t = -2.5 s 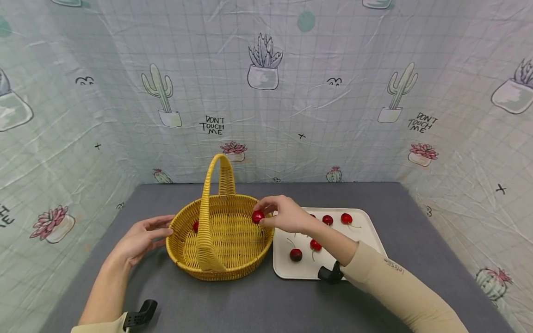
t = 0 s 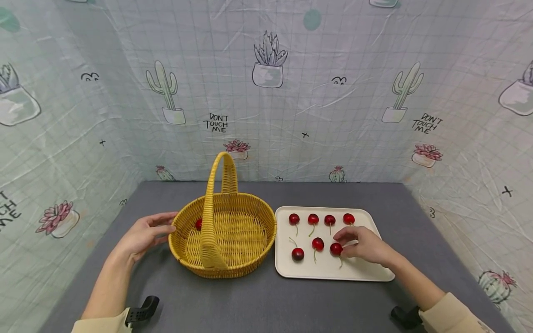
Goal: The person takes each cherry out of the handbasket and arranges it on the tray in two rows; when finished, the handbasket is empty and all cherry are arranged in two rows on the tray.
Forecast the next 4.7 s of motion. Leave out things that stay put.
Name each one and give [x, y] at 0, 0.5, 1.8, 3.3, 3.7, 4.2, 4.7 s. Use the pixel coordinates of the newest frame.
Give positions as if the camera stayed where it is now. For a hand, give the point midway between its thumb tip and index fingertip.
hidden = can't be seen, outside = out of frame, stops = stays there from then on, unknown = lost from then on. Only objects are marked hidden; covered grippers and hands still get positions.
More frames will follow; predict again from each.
red cherry: [200, 224] [200, 224] [200, 224] [200, 224] [207, 225] [216, 225] [221, 229]
right hand: [335, 248] [327, 230] [246, 213] [204, 233] [204, 236] [209, 238] [216, 233]

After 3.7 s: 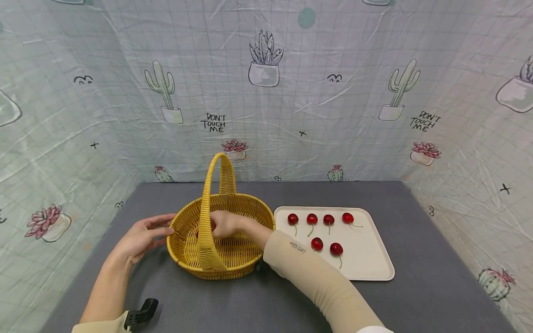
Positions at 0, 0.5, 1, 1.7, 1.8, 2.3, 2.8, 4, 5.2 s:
red cherry: [205, 225] [213, 225] [219, 229] [229, 224] [232, 223] [253, 221] [278, 220] [337, 225] [357, 251]
right hand: [202, 236] [207, 238] [214, 233] [225, 226] [227, 225] [250, 223] [275, 222] [336, 228] [355, 253]

